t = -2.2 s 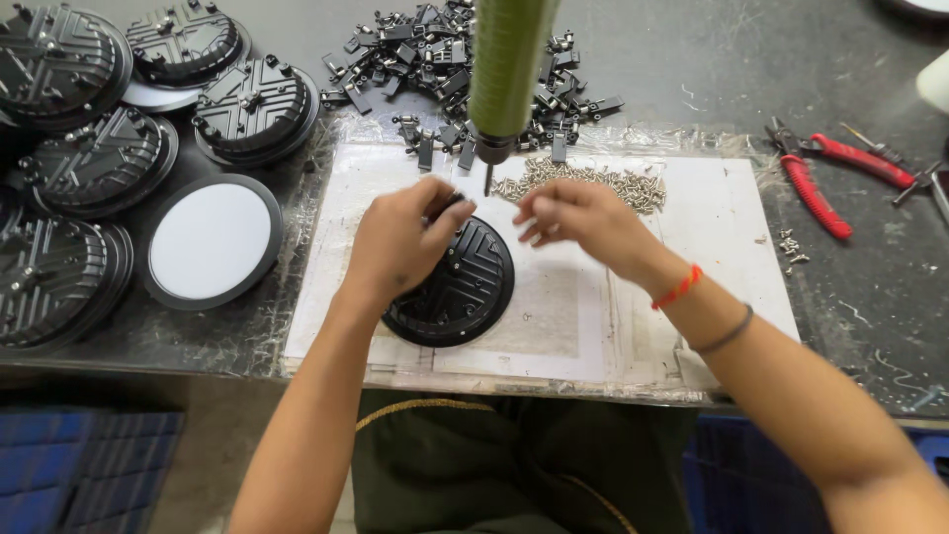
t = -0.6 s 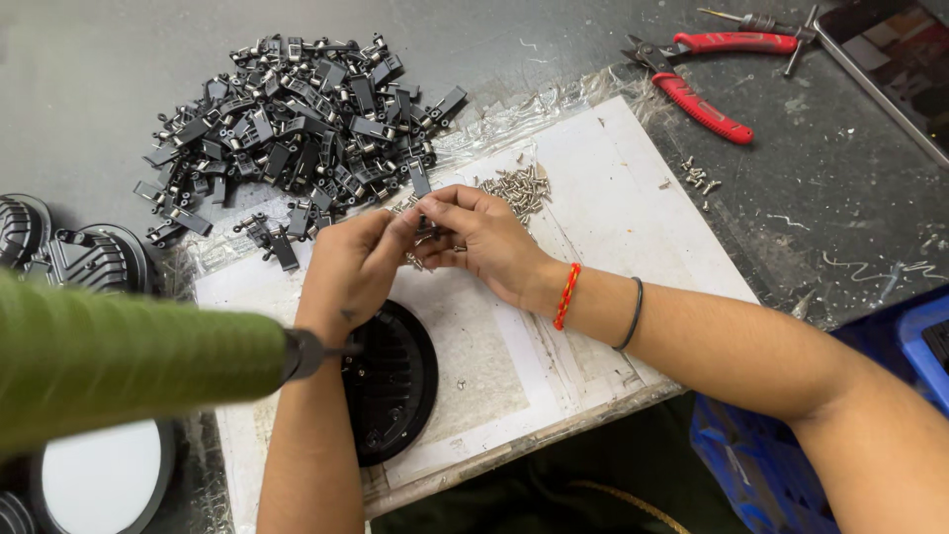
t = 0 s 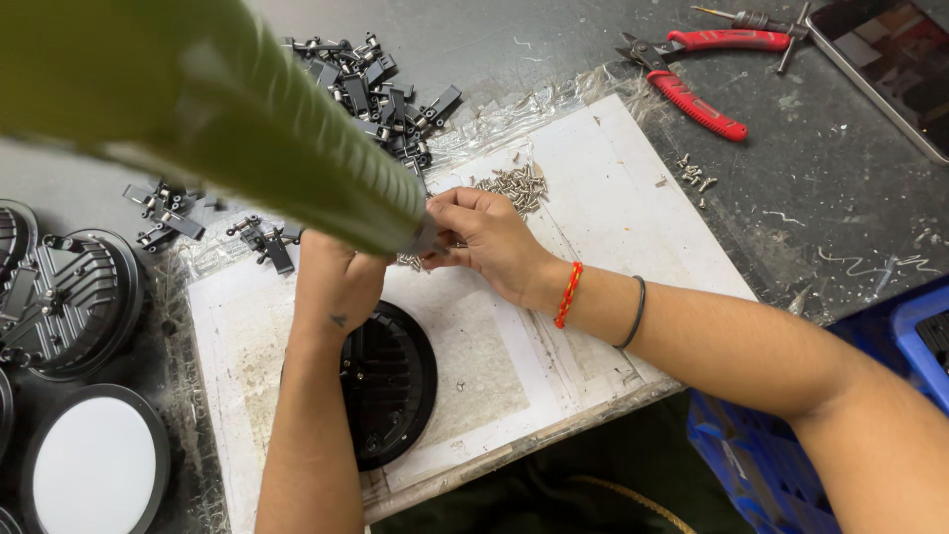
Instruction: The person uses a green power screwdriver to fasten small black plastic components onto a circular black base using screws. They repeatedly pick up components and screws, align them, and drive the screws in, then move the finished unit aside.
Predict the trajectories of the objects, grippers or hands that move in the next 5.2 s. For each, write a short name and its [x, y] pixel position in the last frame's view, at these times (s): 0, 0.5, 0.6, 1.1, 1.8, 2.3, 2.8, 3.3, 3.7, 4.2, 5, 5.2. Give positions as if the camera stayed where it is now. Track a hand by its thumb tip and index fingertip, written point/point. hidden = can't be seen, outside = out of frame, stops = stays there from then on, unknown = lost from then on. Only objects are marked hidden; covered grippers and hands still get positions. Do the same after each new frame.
small black spring clip: [421, 227] [419, 227] [419, 229] [416, 226] [421, 231] [419, 227] [413, 237] [406, 247] [401, 255] [409, 261] [410, 236] [411, 233]
left hand: [387, 224]/[393, 229] [404, 208]/[387, 243] [406, 210]/[385, 243] [403, 207]/[393, 237] [409, 211]/[394, 236] [403, 212]/[395, 231] [402, 223]/[399, 233] [396, 209]/[400, 236] [388, 202]/[397, 250] [398, 200]/[401, 251] [388, 193]/[391, 247] [392, 192]/[390, 245]
right hand: [432, 202]/[422, 218] [425, 203]/[429, 214] [422, 203]/[426, 212] [427, 208]/[425, 212] [425, 211]/[408, 212] [425, 210]/[416, 207] [421, 227]/[421, 229] [424, 246]/[424, 241] [418, 273]/[418, 248] [422, 278]/[430, 255] [434, 222]/[426, 216] [438, 220]/[435, 215]

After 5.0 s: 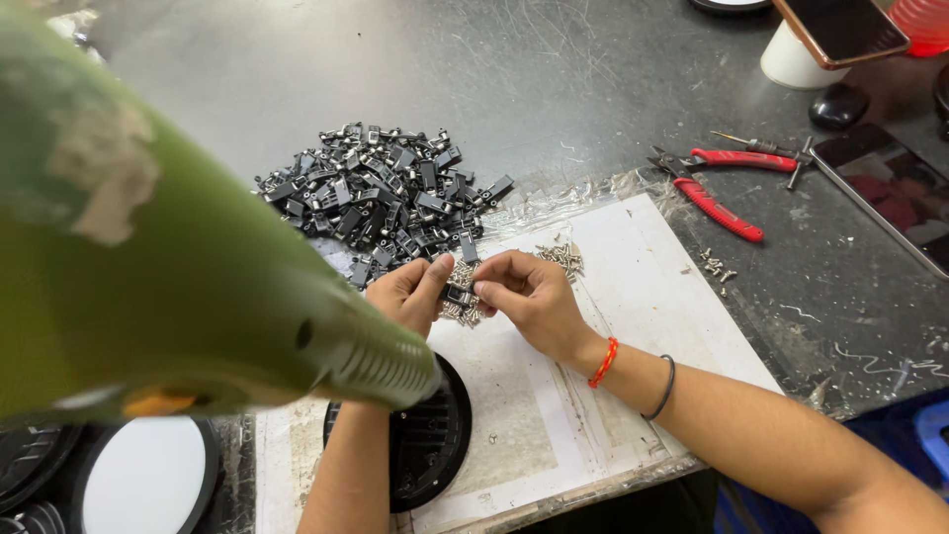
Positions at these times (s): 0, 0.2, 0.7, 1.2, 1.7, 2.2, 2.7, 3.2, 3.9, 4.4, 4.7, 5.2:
small black spring clip: [458, 295] [460, 293] [474, 298] [479, 289] [455, 277] [459, 278] [468, 274] [463, 300] [462, 293] [461, 288] [461, 285] hidden
left hand: [445, 257]/[440, 303] [449, 256]/[439, 302] [474, 277]/[468, 290] [481, 296]/[479, 297] [470, 289]/[467, 271] [474, 280]/[466, 267] [480, 286]/[458, 263] [466, 276]/[477, 282] [469, 264]/[471, 276] [424, 261]/[426, 257] [451, 268]/[456, 272] [472, 283]/[478, 291]
right hand: [481, 286]/[475, 280] [485, 284]/[483, 280] [489, 283]/[489, 278] [490, 281]/[490, 276] [486, 274]/[486, 275] [485, 276]/[480, 286] [485, 278]/[480, 283] [476, 295]/[472, 301] [480, 292]/[483, 304] [484, 287]/[486, 310] [478, 282]/[479, 305] [471, 297]/[472, 308]

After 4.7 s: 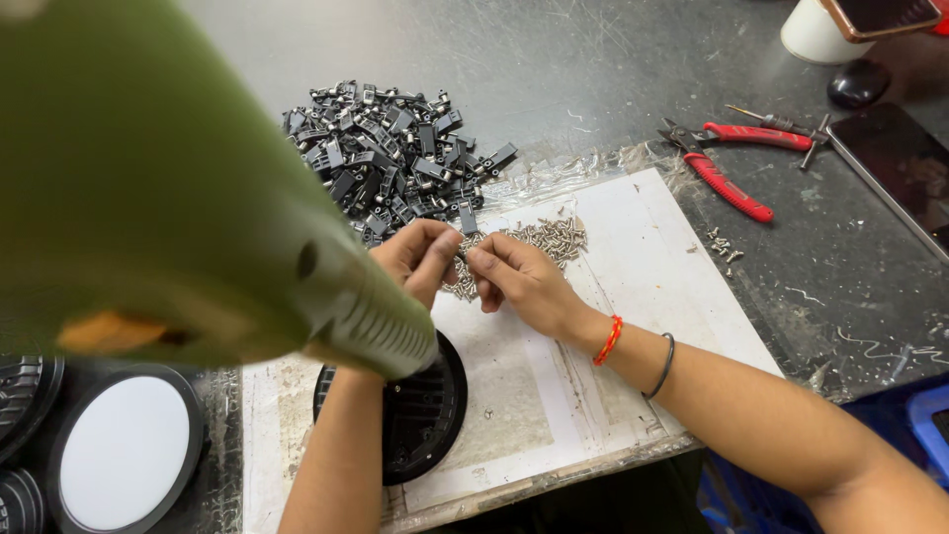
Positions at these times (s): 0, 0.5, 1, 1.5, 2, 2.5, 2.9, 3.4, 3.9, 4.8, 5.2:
left hand: [449, 238]/[453, 243] [471, 254]/[476, 263] [468, 248]/[474, 267] [471, 248]/[471, 266] [463, 244]/[465, 284] [472, 248]/[457, 300] [477, 246]/[470, 287] [465, 250]/[469, 284] [464, 249]/[468, 286] [461, 248]/[463, 281] [365, 196]/[384, 210]
right hand: [476, 254]/[476, 278] [469, 269]/[469, 280] [463, 286]/[460, 282] [466, 279]/[469, 280] [459, 289]/[465, 290] [465, 287]/[462, 290] [463, 285]/[464, 291] [465, 285]/[469, 296] [466, 284]/[468, 293] [469, 281]/[472, 290] [472, 271]/[468, 283]

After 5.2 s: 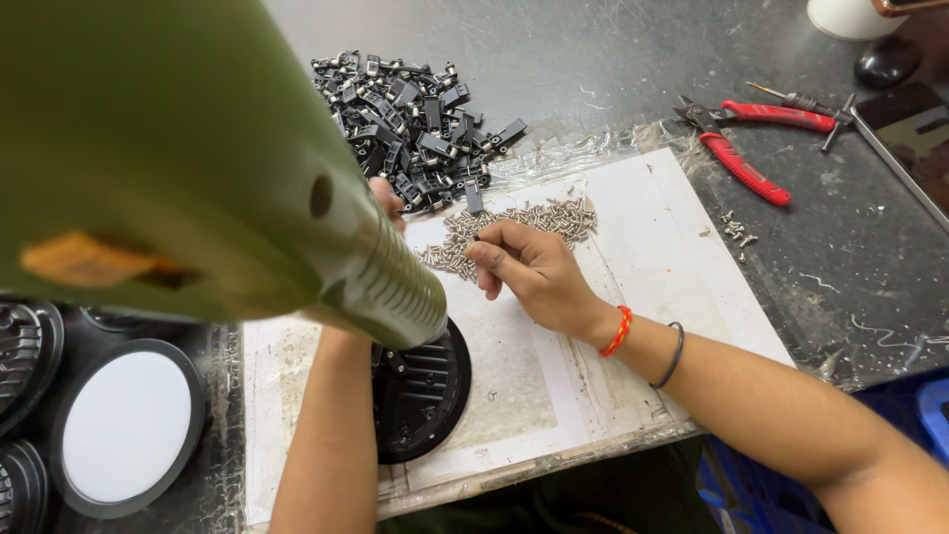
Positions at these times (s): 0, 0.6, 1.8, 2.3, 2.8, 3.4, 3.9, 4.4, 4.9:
red-handled cutting pliers: [741, 138] [741, 138] [741, 138] [737, 136] [716, 74] [615, 98] [492, 217] [490, 216] [497, 209]
left hand: [370, 168]/[389, 183] [479, 248]/[486, 224] [427, 207]/[424, 184] [414, 219]/[411, 188] [442, 192]/[440, 198] [429, 207]/[434, 191] [408, 214]/[416, 181] [445, 202]/[439, 191] [417, 228]/[418, 196]
right hand: [478, 249]/[473, 261] [487, 245]/[466, 256] [670, 104]/[690, 77] [672, 145]/[709, 126] [773, 15]/[752, 25] [668, 107]/[625, 67] [506, 236]/[477, 195] [497, 248]/[472, 187] [498, 241]/[477, 183]

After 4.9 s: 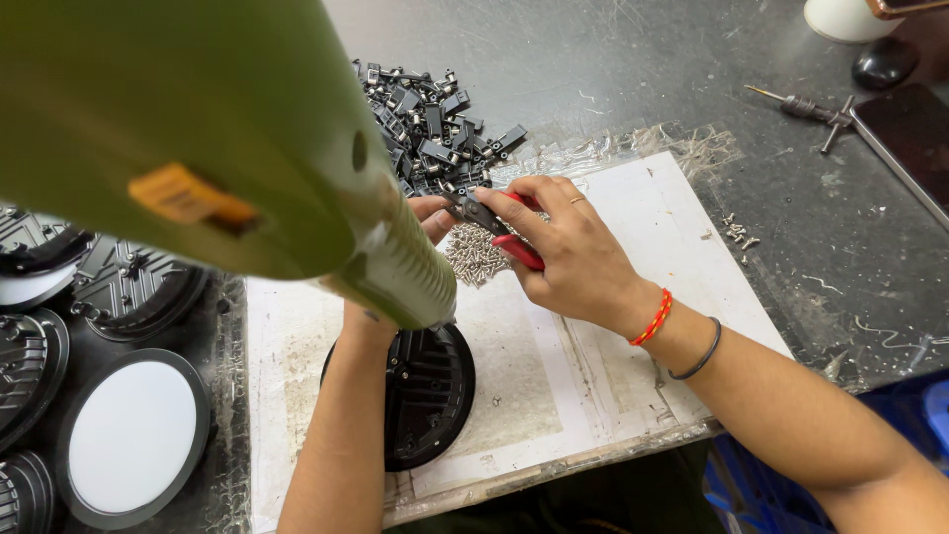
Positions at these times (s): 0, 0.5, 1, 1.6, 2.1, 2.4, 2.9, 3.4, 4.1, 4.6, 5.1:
small black spring clip: [439, 212] [429, 217] [419, 222] [458, 236] [447, 245] hidden hidden hidden hidden hidden hidden
red-handled cutting pliers: [504, 223] [503, 228] [503, 230] [540, 227] [510, 242] [506, 245] [507, 245] [647, 134] [655, 164] stops
left hand: [422, 238]/[423, 205] [412, 224]/[421, 198] [444, 213]/[439, 209] [454, 234]/[462, 229] [428, 240]/[447, 235] [403, 249]/[437, 253] [443, 244]/[455, 244] [437, 250]/[445, 214] [246, 355]/[240, 325] [489, 487]/[503, 459] [419, 499]/[433, 461]
right hand: [503, 248]/[481, 191] [495, 256]/[477, 199] [505, 246]/[483, 202] [518, 245]/[515, 183] [511, 266]/[476, 213] [509, 261]/[472, 220] [514, 259]/[483, 225] [598, 143]/[631, 79] [559, 277]/[557, 263] outside [542, 525]/[553, 500]

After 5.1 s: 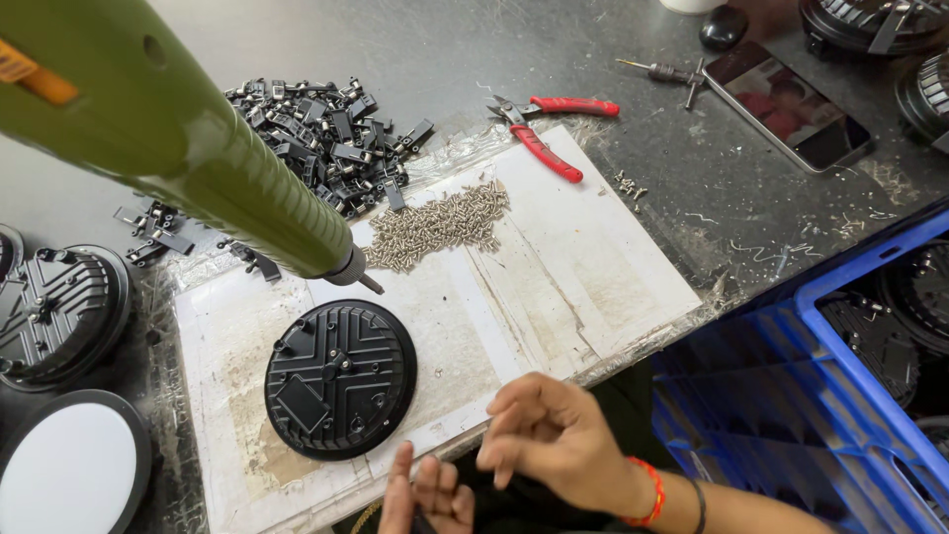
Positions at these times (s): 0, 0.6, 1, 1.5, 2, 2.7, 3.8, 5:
small black spring clip: hidden hidden [489, 432] [493, 433] [499, 441] [436, 403] [424, 407] [452, 432]
left hand: [395, 478]/[404, 441] [445, 451]/[426, 444] [487, 438]/[467, 412] [495, 448]/[476, 434] [505, 461]/[479, 447] [429, 422]/[415, 411] [412, 420]/[405, 413] [425, 443]/[447, 440]
right hand: [495, 452]/[503, 430] [490, 487]/[488, 471] [515, 428]/[512, 411] [523, 427]/[510, 418] [532, 434]/[518, 419] [456, 396]/[450, 382] [449, 400]/[438, 386] [468, 426]/[486, 446]

